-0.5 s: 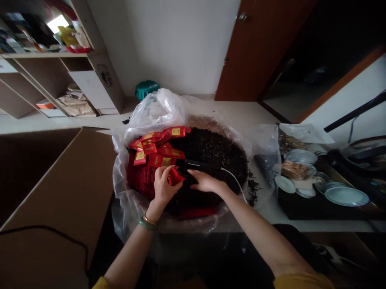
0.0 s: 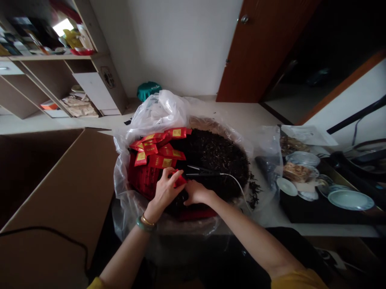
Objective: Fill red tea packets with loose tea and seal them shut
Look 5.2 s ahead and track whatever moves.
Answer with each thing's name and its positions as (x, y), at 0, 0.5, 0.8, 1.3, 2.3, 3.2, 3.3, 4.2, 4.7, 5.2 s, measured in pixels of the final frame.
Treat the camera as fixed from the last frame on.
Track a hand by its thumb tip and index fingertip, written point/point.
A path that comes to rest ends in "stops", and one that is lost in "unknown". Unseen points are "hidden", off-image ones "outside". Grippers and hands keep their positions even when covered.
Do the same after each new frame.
red tea packet: (179, 180) (172, 180) (175, 178) (180, 172) (180, 177) (181, 175) (181, 175) (178, 177) (186, 173) (185, 174)
handful of dark tea leaves: hidden hidden (183, 190) (195, 166) (191, 171) hidden hidden hidden hidden hidden
left hand: (182, 182)/(181, 171) (174, 185)/(175, 173) (174, 183)/(174, 175) (182, 180)/(187, 176) (179, 181)/(185, 179) (182, 183)/(185, 180) (183, 183)/(185, 180) (182, 184)/(174, 162) (186, 181)/(182, 179) (191, 184)/(187, 173)
right hand: (186, 205)/(181, 189) (183, 208)/(176, 187) (188, 199)/(181, 187) (193, 176)/(190, 163) (190, 176)/(186, 170) (190, 174)/(182, 171) (190, 173)/(182, 172) (179, 183)/(176, 170) (189, 165)/(187, 155) (186, 171)/(179, 161)

